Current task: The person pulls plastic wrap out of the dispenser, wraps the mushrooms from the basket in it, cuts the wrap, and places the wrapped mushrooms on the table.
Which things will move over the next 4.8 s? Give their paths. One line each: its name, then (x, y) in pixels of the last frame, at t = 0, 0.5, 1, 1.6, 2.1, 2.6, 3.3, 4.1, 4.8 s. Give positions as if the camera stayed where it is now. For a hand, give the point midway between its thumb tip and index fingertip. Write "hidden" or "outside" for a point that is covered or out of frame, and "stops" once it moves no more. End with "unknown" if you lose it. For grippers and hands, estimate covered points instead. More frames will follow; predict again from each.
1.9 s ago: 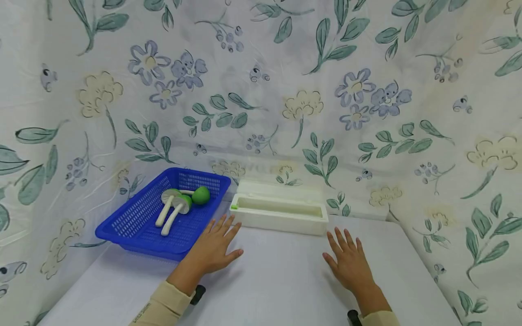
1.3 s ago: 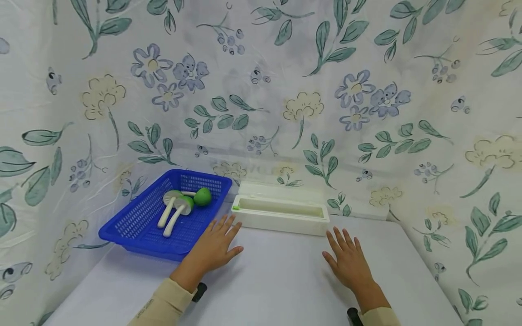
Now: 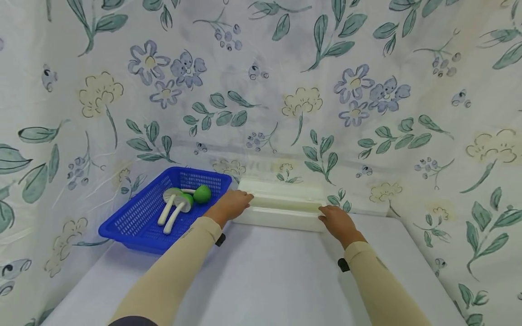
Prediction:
clear plastic wrap sheet: (283, 206) (285, 204) (285, 204) (285, 204) (286, 200) (288, 195) (289, 189) (290, 178) (291, 173)
left hand: (238, 202) (241, 207) (243, 202) (241, 202) (241, 196) (241, 188) (241, 177) (240, 162) (239, 151)
right hand: (305, 213) (302, 211) (302, 210) (301, 212) (302, 206) (306, 199) (311, 184) (316, 166) (322, 155)

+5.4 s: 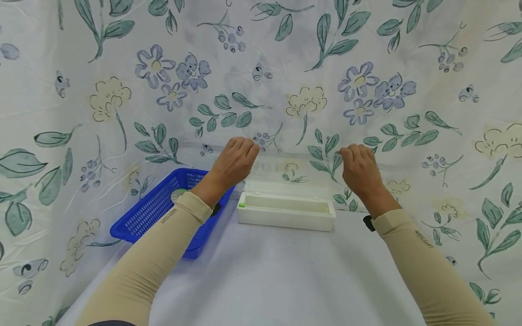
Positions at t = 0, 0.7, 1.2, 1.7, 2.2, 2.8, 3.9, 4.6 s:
clear plastic wrap sheet: (295, 173) (296, 183) (296, 200) (295, 220) (291, 246) (291, 257) (289, 260) (288, 263)
left hand: (241, 151) (236, 166) (236, 198) (235, 233) (234, 273) (236, 304) (234, 318) (233, 317)
right hand: (331, 153) (337, 170) (342, 198) (344, 231) (336, 274) (322, 320) (317, 323) (314, 313)

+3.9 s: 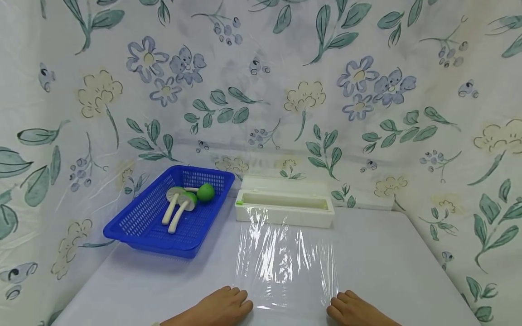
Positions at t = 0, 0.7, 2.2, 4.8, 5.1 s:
green-capped toy mushroom: (182, 209) (182, 209) (182, 209) (186, 201) (192, 196)
left hand: (233, 319) (232, 318) (189, 203) (172, 203) (178, 195)
right hand: (317, 322) (314, 311) (321, 216) (313, 205) (313, 205)

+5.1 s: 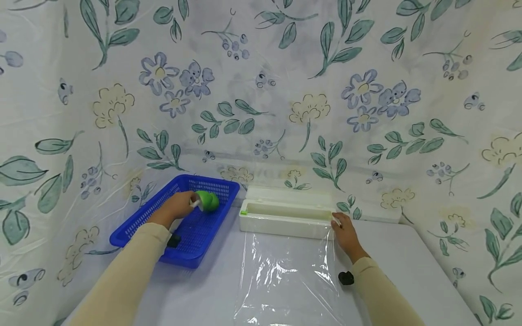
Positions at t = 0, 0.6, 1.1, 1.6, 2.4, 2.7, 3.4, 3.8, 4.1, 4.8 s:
green-capped toy mushroom: (197, 203) (207, 194) (224, 194) (249, 203) (275, 233) (279, 243) (297, 271) (302, 281) (301, 285) (300, 291)
left hand: (184, 202) (194, 195) (209, 196) (233, 204) (257, 232) (262, 242) (277, 269) (282, 279) (283, 283) (281, 289)

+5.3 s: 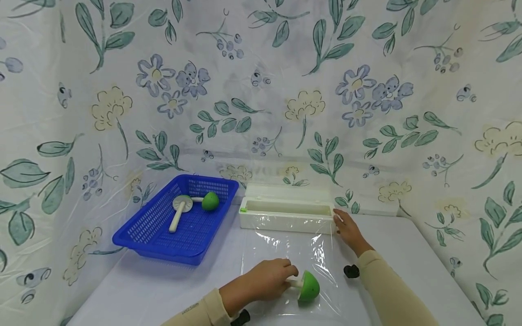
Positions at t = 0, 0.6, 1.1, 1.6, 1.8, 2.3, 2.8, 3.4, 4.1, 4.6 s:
green-capped toy mushroom: (298, 284) (294, 288) (293, 295) (293, 295) (293, 297) (295, 299) (295, 294) (295, 279) (295, 269) (294, 264)
clear plastic wrap sheet: (290, 260) (290, 260) (290, 260) (289, 265) (289, 265) (289, 265) (290, 263) (292, 255) (292, 250) (291, 247)
left hand: (280, 279) (255, 290) (241, 312) (241, 306) (240, 303) (244, 307) (238, 304) (243, 281) (244, 266) (252, 275)
right hand: (320, 212) (318, 240) (307, 314) (314, 310) (314, 309) (314, 305) (316, 305) (316, 284) (309, 264) (303, 264)

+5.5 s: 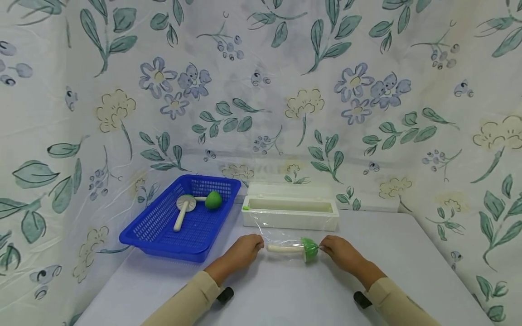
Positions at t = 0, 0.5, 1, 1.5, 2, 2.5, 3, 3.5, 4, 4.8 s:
green-capped toy mushroom: (295, 249) (295, 244) (294, 242) (295, 237) stops
left hand: (249, 245) (251, 235) (254, 238) (259, 235) (259, 233) (258, 232) (251, 227) (240, 207) stops
right hand: (305, 248) (304, 242) (301, 238) (301, 235) (301, 229) (300, 227) (303, 225) (306, 223) (309, 222) (314, 207)

